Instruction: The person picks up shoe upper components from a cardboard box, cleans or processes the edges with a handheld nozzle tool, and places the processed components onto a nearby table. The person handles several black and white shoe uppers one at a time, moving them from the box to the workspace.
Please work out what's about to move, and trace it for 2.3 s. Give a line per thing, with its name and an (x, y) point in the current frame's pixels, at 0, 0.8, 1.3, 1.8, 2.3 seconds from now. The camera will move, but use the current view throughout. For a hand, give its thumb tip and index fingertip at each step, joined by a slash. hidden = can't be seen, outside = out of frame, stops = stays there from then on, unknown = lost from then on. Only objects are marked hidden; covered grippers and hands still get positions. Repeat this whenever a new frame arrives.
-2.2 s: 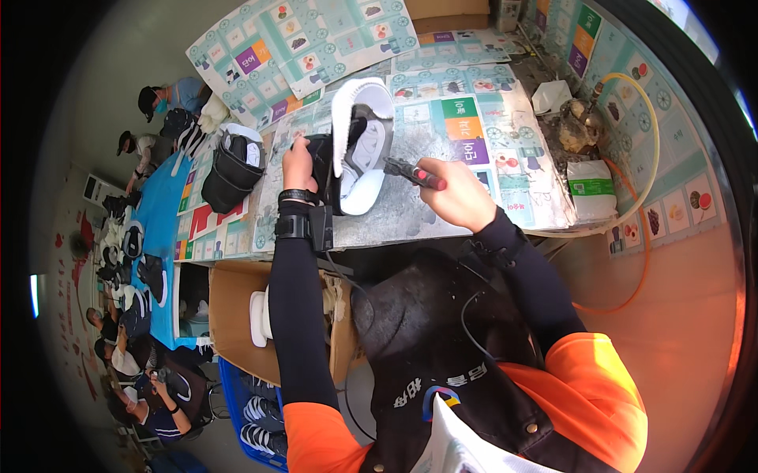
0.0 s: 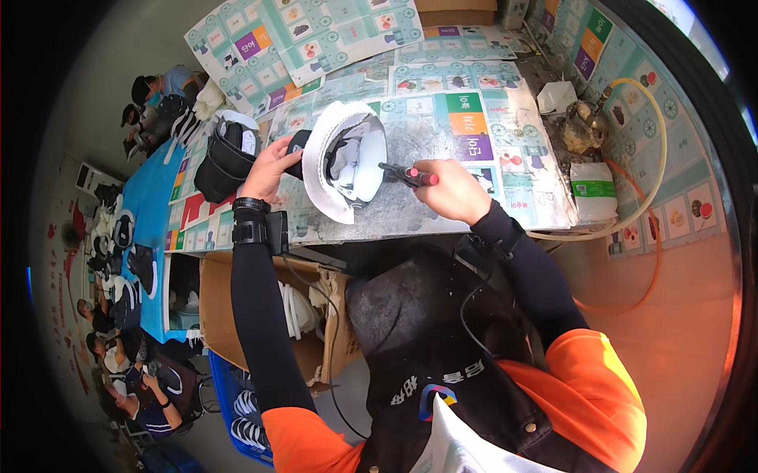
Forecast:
black and white shoe upper: (339, 160) (341, 174) (341, 189) (335, 185) (336, 184)
black and red spray nozzle tool: (409, 176) (412, 173) (416, 182) (402, 165) (391, 188)
left hand: (301, 152)/(303, 136) (297, 158)/(307, 143) (316, 143)/(317, 159) (298, 154)/(304, 155) (297, 156)/(303, 157)
right hand: (421, 183)/(424, 179) (430, 183)/(423, 178) (425, 203)/(423, 197) (413, 175)/(417, 179) (408, 206)/(407, 209)

